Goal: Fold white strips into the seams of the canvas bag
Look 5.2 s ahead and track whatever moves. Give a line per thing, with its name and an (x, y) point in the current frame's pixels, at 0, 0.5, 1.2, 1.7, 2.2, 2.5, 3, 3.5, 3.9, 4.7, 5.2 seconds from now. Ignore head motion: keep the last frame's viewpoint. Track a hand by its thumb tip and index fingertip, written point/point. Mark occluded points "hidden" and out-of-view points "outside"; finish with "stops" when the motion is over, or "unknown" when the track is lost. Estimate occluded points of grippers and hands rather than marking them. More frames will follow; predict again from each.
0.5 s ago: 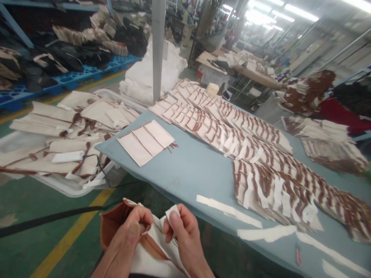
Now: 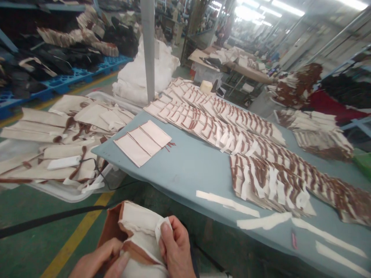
cream canvas bag with brown lining: (138, 241) (146, 228) (157, 215) (156, 220) (151, 223) (151, 217) (153, 207) (153, 207) (153, 206) (159, 217) (151, 224)
white strip: (161, 228) (171, 218) (179, 208) (177, 212) (173, 213) (171, 209) (171, 208) (172, 211) (171, 209) (165, 206) (163, 226)
right hand: (164, 221)/(159, 237) (169, 213)/(161, 227) (171, 199)/(163, 203) (171, 201)/(161, 203) (169, 200)/(158, 203) (168, 195)/(157, 199) (165, 199)/(158, 195) (161, 201)/(162, 206) (161, 199)/(164, 207) (163, 192)/(167, 206) (157, 209)/(166, 217)

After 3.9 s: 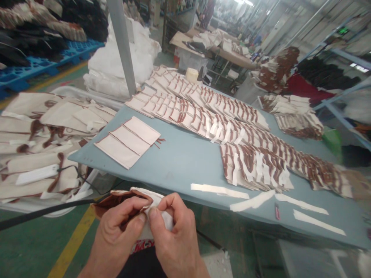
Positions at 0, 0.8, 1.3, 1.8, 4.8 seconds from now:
cream canvas bag with brown lining: (143, 220) (150, 232) (141, 243) (135, 250) outside
white strip: (164, 219) (156, 217) (156, 241) (151, 244) outside
left hand: (145, 210)/(151, 211) (148, 211)/(156, 216) (148, 217)/(152, 228) (147, 219)/(145, 221) unknown
right hand: (152, 209)/(156, 217) (153, 202)/(159, 216) (147, 224)/(159, 228) (143, 254)/(151, 252) (143, 252)/(140, 260)

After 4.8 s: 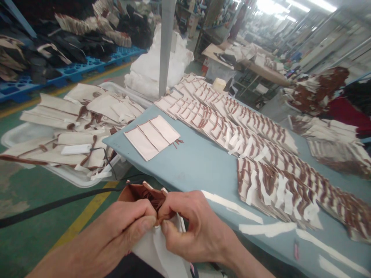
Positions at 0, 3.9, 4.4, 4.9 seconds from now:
cream canvas bag with brown lining: (150, 246) (183, 199) (202, 197) (191, 204)
right hand: (170, 228)/(168, 234) (218, 183)/(213, 195) (218, 176)/(216, 189) (197, 181)/(206, 189)

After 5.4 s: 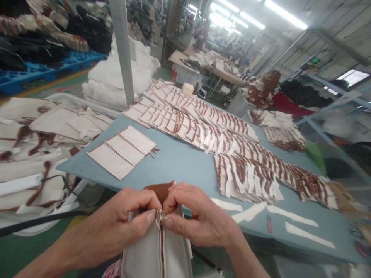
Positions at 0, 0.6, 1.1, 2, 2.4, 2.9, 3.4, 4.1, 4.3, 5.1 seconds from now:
cream canvas bag with brown lining: (155, 249) (153, 276) (155, 276) (153, 266) (153, 263) outside outside outside outside outside
left hand: (151, 212)/(144, 230) (157, 239)/(144, 244) (151, 230)/(146, 248) (147, 227)/(147, 242) (147, 219)/(148, 235) (140, 227)/(136, 244) (143, 243)/(152, 256) (142, 257)/(139, 271) (130, 267)/outside outside
right hand: (157, 221)/(173, 225) (165, 237)/(177, 249) (168, 233)/(172, 242) (164, 225)/(170, 231) (161, 226)/(168, 230) (155, 232)/(162, 234) (157, 254)/(170, 259) (160, 265)/(168, 275) (159, 275)/outside outside

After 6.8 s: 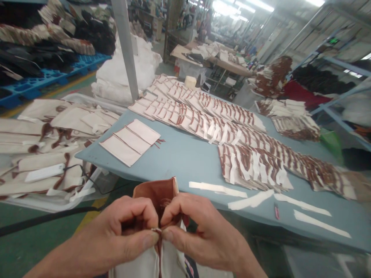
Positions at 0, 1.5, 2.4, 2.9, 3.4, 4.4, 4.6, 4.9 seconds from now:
cream canvas bag with brown lining: (152, 259) (159, 221) (154, 219) (154, 219) (155, 214) (156, 219) stops
left hand: (151, 233)/(137, 243) (157, 193)/(147, 204) (152, 186)/(139, 204) (146, 186)/(149, 196) (141, 188)/(151, 199) (151, 191)/(152, 203) (148, 195)/(146, 207) (151, 193)/(147, 205)
right hand: (160, 231)/(166, 237) (166, 186)/(162, 191) (154, 197)/(162, 191) (157, 191)/(162, 192) (160, 192)/(162, 192) (167, 195)/(164, 199) (167, 196)/(167, 201) (160, 190)/(177, 200)

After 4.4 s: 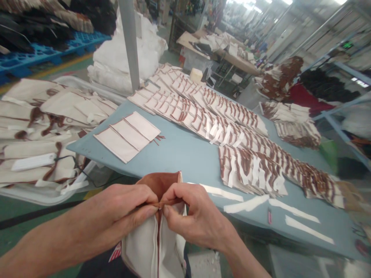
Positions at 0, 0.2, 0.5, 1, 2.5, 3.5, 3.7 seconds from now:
cream canvas bag with brown lining: (154, 243) (155, 247) (155, 250) (151, 238) (184, 208) (179, 235) (176, 236)
left hand: (150, 206)/(150, 220) (147, 209)/(143, 225) (150, 209)/(145, 224) (164, 208)/(149, 215) (160, 186)/(167, 183) (173, 194)/(177, 208) (174, 191)/(175, 209)
right hand: (169, 213)/(165, 217) (169, 216)/(169, 222) (163, 213)/(182, 225) (164, 204)/(176, 220) (201, 187)/(194, 194) (174, 215)/(192, 204) (179, 206)/(194, 204)

